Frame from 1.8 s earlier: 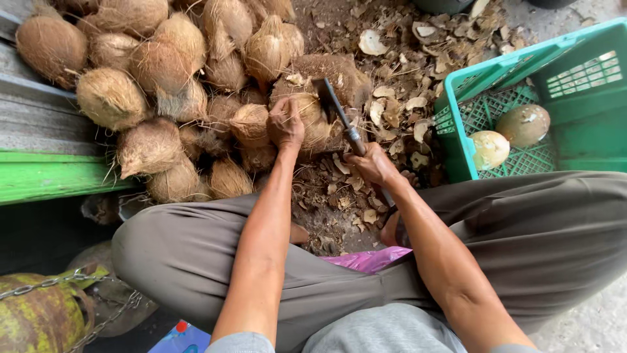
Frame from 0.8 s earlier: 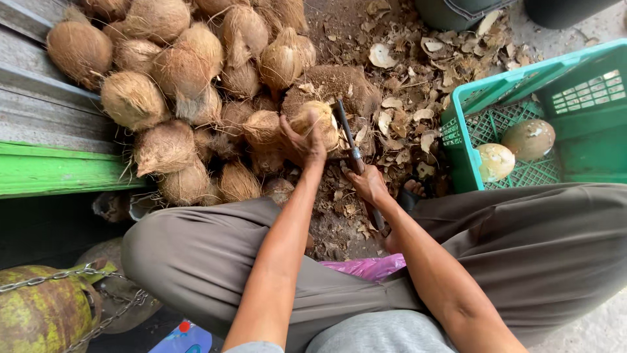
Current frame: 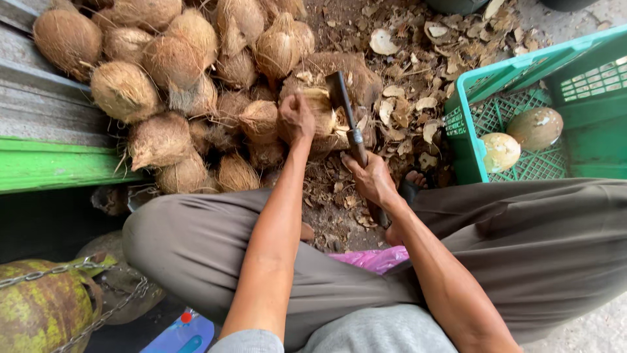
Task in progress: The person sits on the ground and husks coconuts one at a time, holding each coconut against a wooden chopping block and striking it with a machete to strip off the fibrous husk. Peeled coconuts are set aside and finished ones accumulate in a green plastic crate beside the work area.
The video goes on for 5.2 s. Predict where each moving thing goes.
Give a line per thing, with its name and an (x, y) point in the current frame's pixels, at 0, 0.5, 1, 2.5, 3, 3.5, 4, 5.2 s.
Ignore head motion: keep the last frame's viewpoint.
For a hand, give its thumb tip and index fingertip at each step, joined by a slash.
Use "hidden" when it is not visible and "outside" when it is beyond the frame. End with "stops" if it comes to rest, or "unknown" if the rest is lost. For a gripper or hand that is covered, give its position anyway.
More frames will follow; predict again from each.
machete with wooden handle: (353, 132) (351, 128) (364, 105) (362, 126) (356, 138) (377, 113) (351, 137) (384, 104)
left hand: (299, 88)/(303, 100) (293, 89)/(301, 103) (295, 94)/(302, 104) (296, 95)/(304, 99) (302, 98)/(303, 102) (315, 108)/(291, 90) (298, 91)/(296, 105) (295, 91)/(298, 109)
right hand: (347, 155)/(353, 162) (346, 154)/(352, 168) (349, 143)/(356, 158) (346, 149)/(356, 165) (347, 166)/(352, 170) (363, 141)/(366, 135) (345, 168)/(354, 164) (358, 144)/(363, 158)

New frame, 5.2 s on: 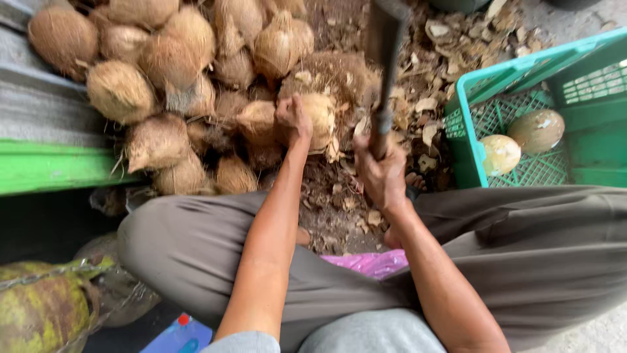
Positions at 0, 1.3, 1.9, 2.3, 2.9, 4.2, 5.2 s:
machete with wooden handle: (383, 106) (369, 121) (391, 109) (366, 118) (371, 116) (351, 135) (367, 123)
left hand: (294, 91)/(297, 109) (304, 96)/(304, 99) (300, 91)/(305, 100) (302, 98)/(307, 106) (313, 105)/(290, 92) (311, 89)/(303, 88) (318, 110)/(301, 92)
right hand: (357, 146)/(361, 159) (358, 155)/(363, 167) (355, 147)/(360, 163) (355, 153)/(363, 167) (359, 147)/(363, 148) (351, 157)/(359, 167) (358, 150)/(366, 164)

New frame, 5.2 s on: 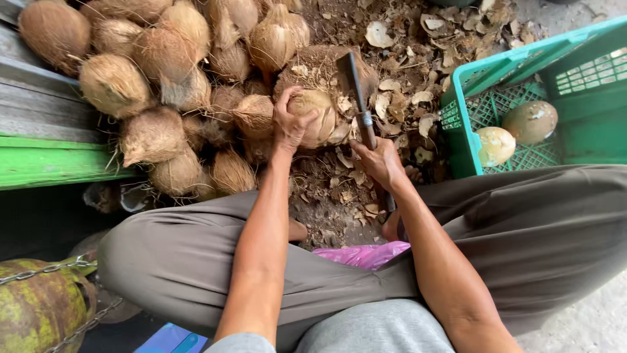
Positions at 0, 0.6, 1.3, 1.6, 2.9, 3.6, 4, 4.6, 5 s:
machete with wooden handle: (363, 117) (369, 111) (349, 122) (355, 122) (356, 113) (360, 117) (347, 127) (386, 96) (366, 104)
left hand: (314, 104)/(297, 86) (306, 90)/(277, 81) (297, 85)/(295, 95) (298, 86)/(294, 93) (299, 96)/(298, 99) (307, 101)/(290, 96) (292, 84)/(291, 95) (297, 81)/(289, 91) (297, 89)/(289, 99)
right hand: (355, 144)/(363, 158) (355, 138)/(362, 154) (342, 148)/(353, 162) (345, 142)/(356, 160) (344, 139)/(355, 156) (349, 142)/(358, 155) (339, 151)/(351, 166) (351, 132)/(358, 151) (347, 140)/(353, 156)

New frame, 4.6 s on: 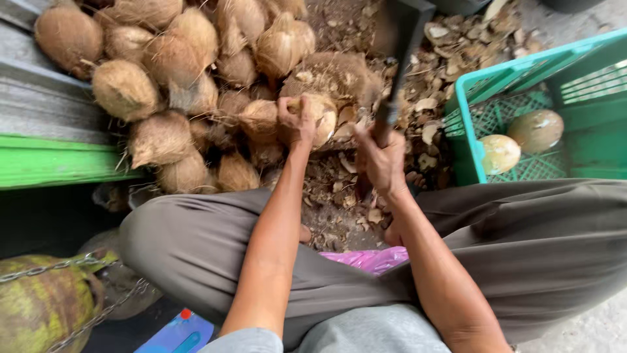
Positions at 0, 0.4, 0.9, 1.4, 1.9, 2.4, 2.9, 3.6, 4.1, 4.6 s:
machete with wooden handle: (391, 102) (371, 109) (359, 120) (352, 132) (351, 131) (358, 119) (351, 118) (361, 125) (362, 119) (372, 110)
left hand: (303, 86)/(295, 96) (303, 94)/(295, 103) (312, 93)/(292, 100) (302, 91)/(297, 101) (299, 82)/(295, 91) (298, 92)/(293, 101) (302, 97)/(292, 105) (314, 98)/(301, 101) (308, 87)/(303, 99) (306, 89)/(303, 103)
right hand: (356, 137)/(362, 156) (351, 145)/(357, 160) (351, 149)/(356, 155) (344, 155)/(355, 169) (340, 155)/(355, 172) (344, 146)/(356, 164) (343, 146)/(353, 162) (352, 151)/(361, 166) (350, 150)/(361, 166) (353, 143)/(363, 162)

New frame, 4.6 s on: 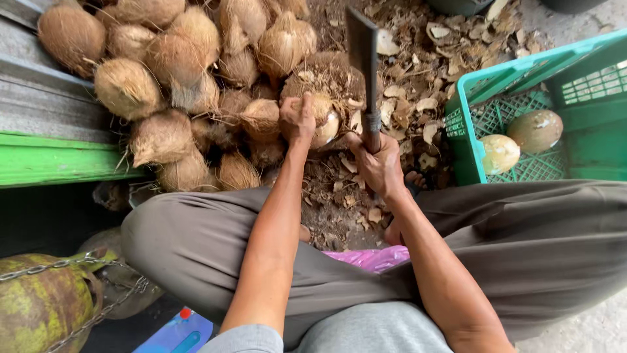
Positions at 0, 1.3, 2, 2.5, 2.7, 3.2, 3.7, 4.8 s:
machete with wooden handle: (371, 110) (369, 117) (348, 134) (352, 128) (361, 125) (366, 119) (372, 124) (353, 134)
left hand: (306, 89)/(303, 103) (302, 95)/(302, 100) (304, 93)/(304, 99) (306, 91)/(304, 99) (314, 96)/(299, 97) (323, 109)/(301, 96) (309, 93)/(305, 100) (308, 104)/(298, 106)
right hand: (353, 143)/(362, 162) (353, 152)/(363, 166) (344, 162)/(356, 174) (350, 153)/(354, 162) (349, 146)/(360, 159) (354, 149)/(362, 152) (357, 147)/(360, 161) (346, 162)/(357, 173)

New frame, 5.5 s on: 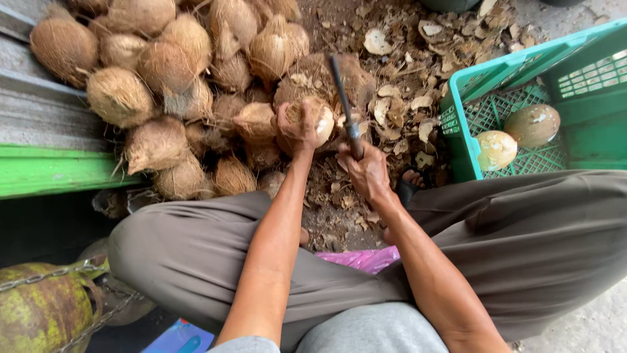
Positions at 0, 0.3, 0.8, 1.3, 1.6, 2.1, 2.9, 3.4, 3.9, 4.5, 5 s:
machete with wooden handle: (351, 126) (349, 137) (351, 135) (361, 112) (349, 139) (352, 141) (359, 126) (374, 106) (367, 118) (341, 136) (347, 135)
left hand: (305, 100)/(291, 103) (304, 100)/(290, 101) (308, 95)/(290, 96) (298, 99)/(287, 106) (300, 100)/(285, 103) (300, 96)/(284, 99) (304, 81)/(305, 91) (303, 80)/(306, 95) (302, 84)/(304, 98) stops
right hand: (344, 150)/(351, 163) (344, 160)/(356, 168) (347, 164)/(354, 170) (351, 141)/(359, 155) (344, 161)/(352, 170) (347, 163)/(357, 173) (347, 151)/(357, 165) (351, 139)/(361, 158) (348, 142)/(355, 157) (337, 158)/(347, 171) (343, 148)/(350, 159)

